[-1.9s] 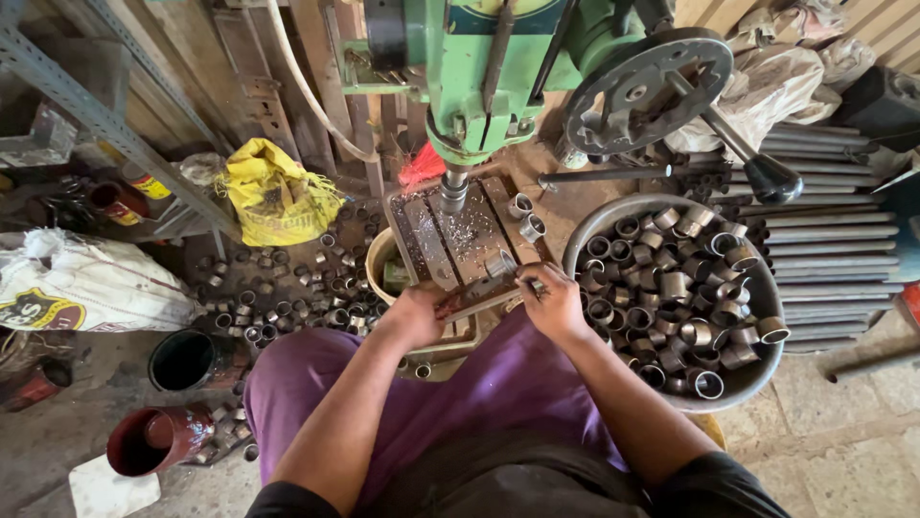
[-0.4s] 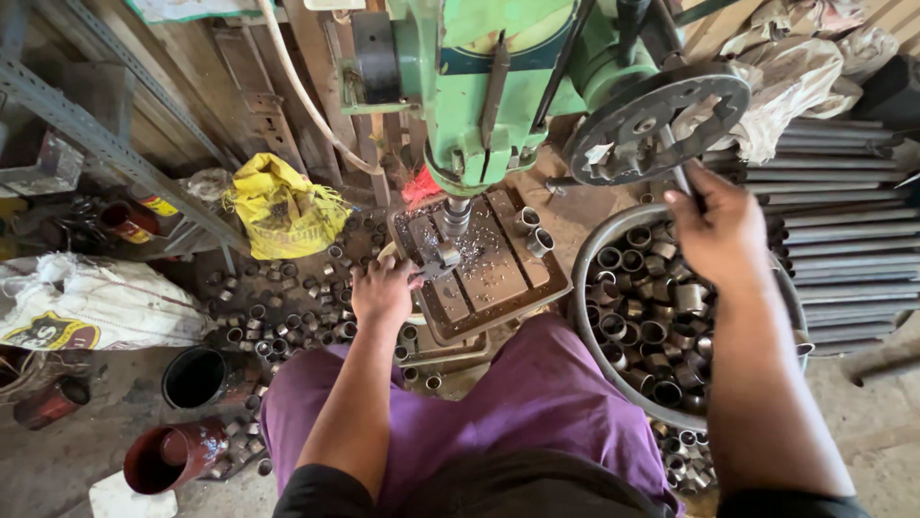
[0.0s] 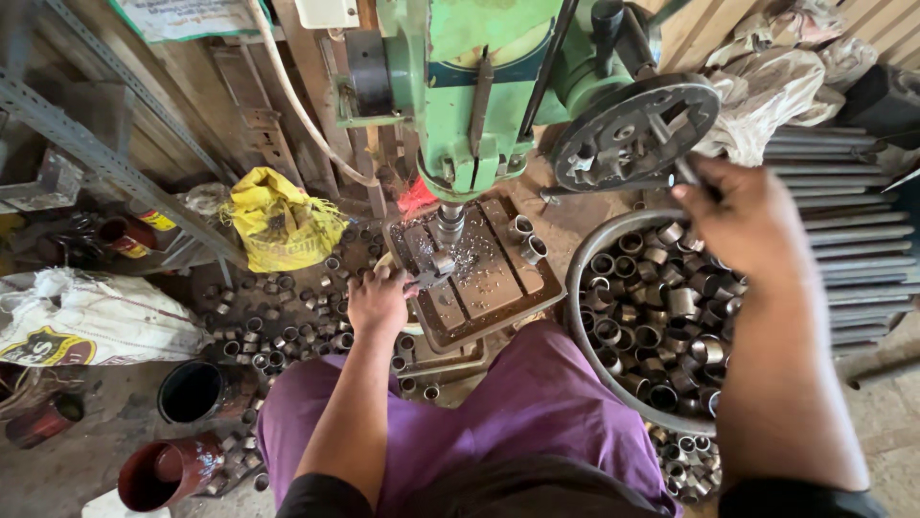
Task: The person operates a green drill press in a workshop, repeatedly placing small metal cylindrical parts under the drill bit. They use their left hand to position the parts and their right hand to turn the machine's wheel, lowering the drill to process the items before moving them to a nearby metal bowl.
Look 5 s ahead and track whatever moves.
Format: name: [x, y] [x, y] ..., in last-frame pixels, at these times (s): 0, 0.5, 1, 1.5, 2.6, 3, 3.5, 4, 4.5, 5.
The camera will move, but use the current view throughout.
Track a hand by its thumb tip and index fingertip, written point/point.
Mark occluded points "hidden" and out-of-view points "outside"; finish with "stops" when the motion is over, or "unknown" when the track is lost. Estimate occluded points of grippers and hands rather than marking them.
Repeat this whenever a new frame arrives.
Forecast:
left hand: [412, 286]/[400, 281] [417, 293]/[402, 284] [412, 296]/[402, 287] [412, 296]/[401, 286] [413, 299]/[399, 291] [417, 298]/[405, 291] [416, 299]/[402, 292] [411, 303]/[401, 289] [416, 303]/[404, 288] [395, 297]/[387, 284]
right hand: [680, 190]/[685, 165] [652, 192]/[661, 168] [644, 188]/[653, 170] [641, 188]/[651, 172] [682, 44]/[643, 39] [655, 33]/outside [662, 194]/[662, 185] [659, 194]/[655, 163] [786, 192]/[779, 164] [808, 222]/[853, 163]

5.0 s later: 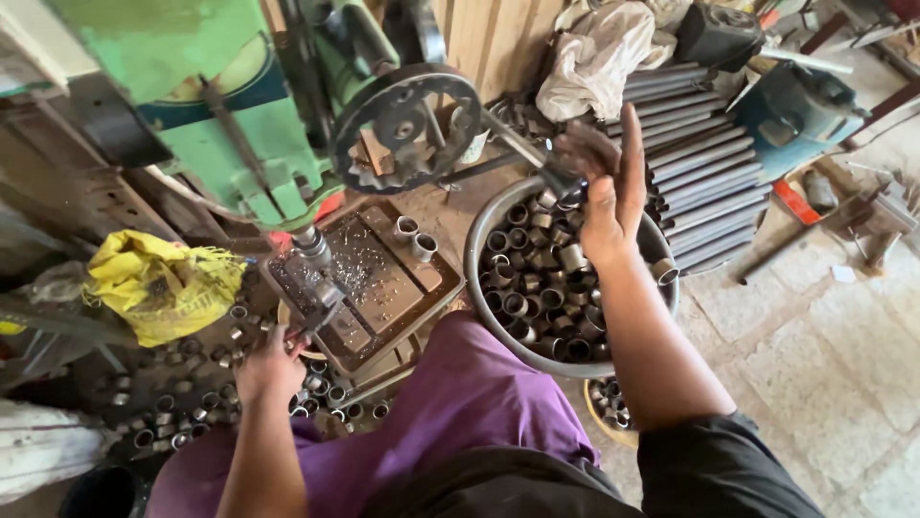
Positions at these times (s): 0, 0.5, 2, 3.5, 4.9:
drill press feed wheel with lever handles: [407, 129] [413, 142] [413, 142] [413, 142] [454, 138]
metal gripping pliers: [312, 322] [246, 379] [383, 352] [386, 352] [337, 326]
short steel pipe sleeve: [329, 295] [281, 335] hidden hidden hidden
short steel pipe sleeve: hidden [585, 249] [411, 319] [412, 324] [353, 295]
left hand: [300, 342]/[289, 331] [246, 410]/[240, 391] [353, 396]/[363, 363] [357, 401]/[372, 366] [328, 342]/[316, 331]
right hand: [603, 184]/[628, 121] [578, 250]/[590, 231] [430, 330]/[405, 308] [420, 344]/[406, 303] [518, 189]/[512, 152]

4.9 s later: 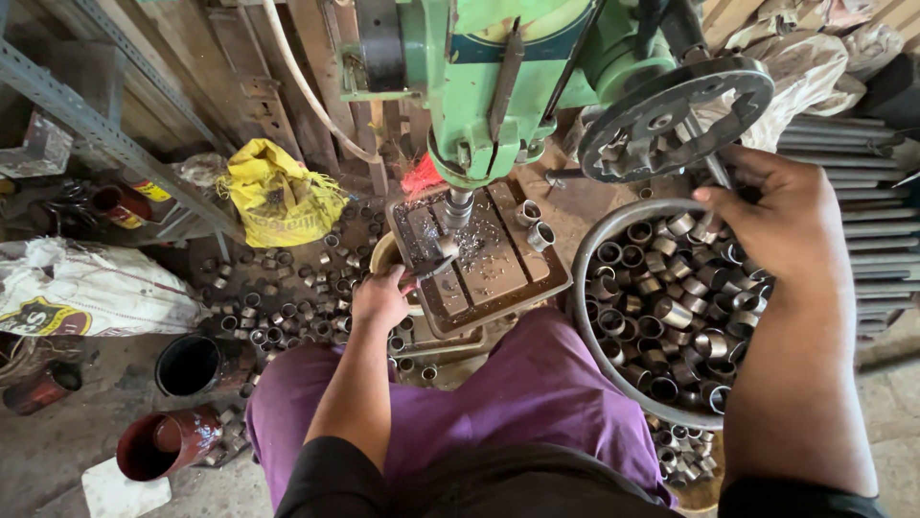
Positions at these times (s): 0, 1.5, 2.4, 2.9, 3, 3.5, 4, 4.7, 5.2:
drill press feed wheel with lever handles: [674, 119] [657, 122] [643, 117] [657, 119] [661, 117] [671, 119] [670, 118] [674, 127] [665, 118]
right hand: [700, 196]/[707, 153] [666, 195]/[677, 172] [647, 185]/[658, 162] [645, 181]/[655, 165] [646, 180]/[653, 167] [645, 181]/[644, 186] [640, 180]/[639, 180] outside outside

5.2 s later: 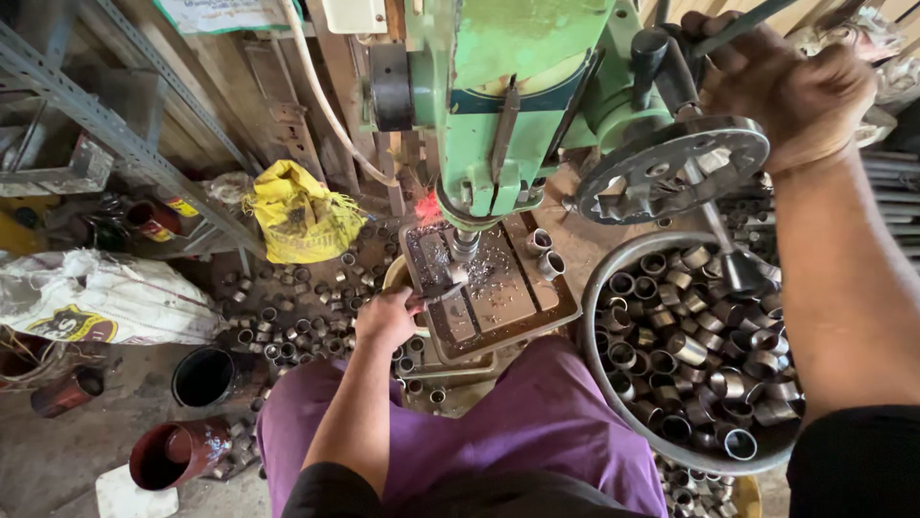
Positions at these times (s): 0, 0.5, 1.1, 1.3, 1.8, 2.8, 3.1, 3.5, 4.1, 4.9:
drill press feed wheel with lever handles: [673, 170] [679, 176] [674, 175] [671, 174] [676, 174] [666, 173] [691, 178] stops
metal gripping pliers: [434, 295] [433, 297] [433, 296] [433, 297] [433, 301] [426, 310] [390, 306] [315, 347] [301, 326] [522, 337]
short steel pipe sleeve: [457, 273] [457, 276] [457, 276] [457, 277] [459, 281] [451, 285] [409, 272] hidden hidden hidden
short steel pipe sleeve: hidden hidden hidden hidden hidden hidden hidden hidden [716, 318] [598, 313]
left hand: [418, 309]/[412, 306] [418, 310]/[410, 301] [416, 309]/[411, 302] [417, 309]/[408, 305] [412, 316]/[410, 313] [410, 342]/[420, 327] [387, 344]/[389, 331] [331, 364]/[324, 344] [326, 347]/[316, 332] [469, 374]/[486, 360]
right hand: [815, 58]/[755, 51] [794, 272]/[757, 273] [688, 247]/[692, 224] [687, 243]/[694, 229] [648, 233]/[652, 230] [748, 297]/[839, 263] [712, 310]/[771, 269] [754, 311]/[813, 278] [706, 312]/[716, 299] [614, 324]/[617, 298]

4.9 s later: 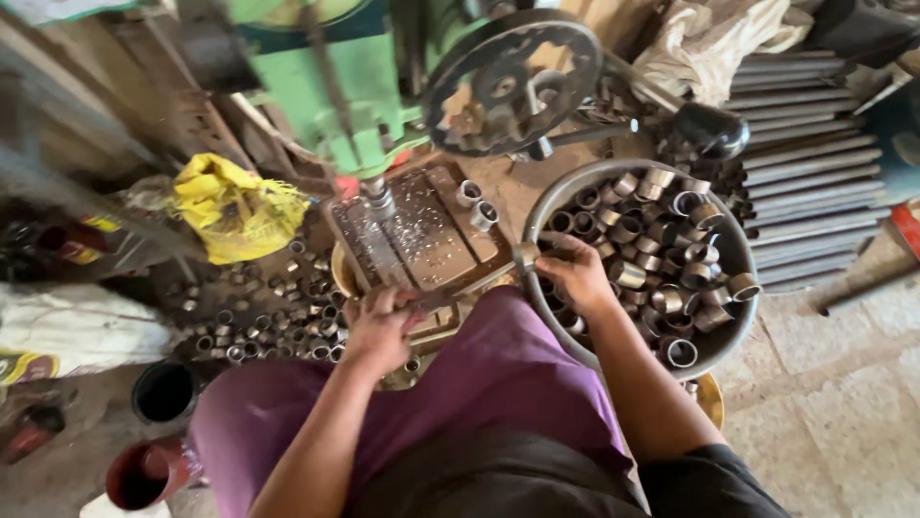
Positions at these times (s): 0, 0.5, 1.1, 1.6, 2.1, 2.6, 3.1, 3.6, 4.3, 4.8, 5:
drill press feed wheel with lever handles: [512, 83] [512, 83] [512, 83] [520, 96] [540, 95] [541, 95] [532, 95] [529, 91] [536, 92] [558, 97] [550, 97]
metal gripping pliers: [453, 289] [432, 294] [383, 294] [367, 270] stops
short steel pipe sleeve: [525, 255] [474, 271] [409, 267] [388, 243] stops
left hand: [405, 333]/[420, 317] [398, 333]/[416, 309] [376, 302]/[363, 293] [361, 280]/[353, 270] stops
right hand: [540, 261]/[541, 236] [480, 272]/[484, 247] [527, 249]/[525, 230] [640, 98]/[641, 62] [582, 158]/[587, 125] [569, 162]/[579, 137] [566, 163]/[573, 142] [560, 156]/[568, 141] [553, 157]/[562, 136] [562, 137]/[556, 144] [617, 13]/outside

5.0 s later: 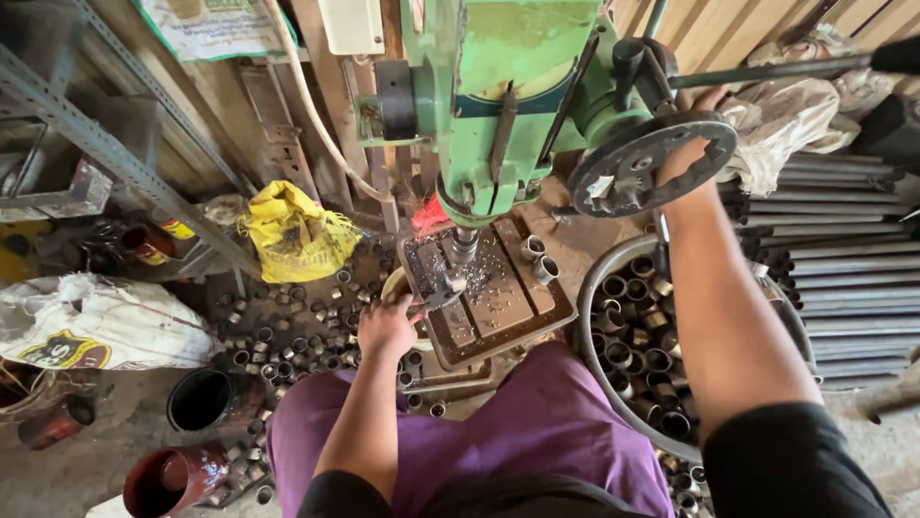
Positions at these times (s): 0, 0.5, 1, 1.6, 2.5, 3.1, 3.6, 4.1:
metal gripping pliers: [434, 302] [432, 304] [431, 302] [432, 305] [431, 304] [424, 296] [381, 317] [365, 333]
short steel pipe sleeve: [457, 282] [456, 283] [455, 282] [456, 285] [456, 283] [450, 275] [410, 295] hidden
short steel pipe sleeve: hidden hidden hidden hidden hidden hidden [704, 378] [681, 341]
left hand: [423, 313]/[412, 303] [423, 314]/[411, 305] [422, 314]/[410, 307] [420, 316]/[409, 306] [425, 316]/[410, 307] [410, 314]/[406, 308] [366, 335]/[368, 330] [362, 358]/[365, 338]
right hand: [723, 98]/[696, 64] [672, 83]/[663, 24] [671, 223]/[685, 197] [669, 223]/[677, 204] [699, 225]/[724, 194] [746, 292]/[824, 250] [695, 376]/[705, 366] [659, 351]/[660, 329]

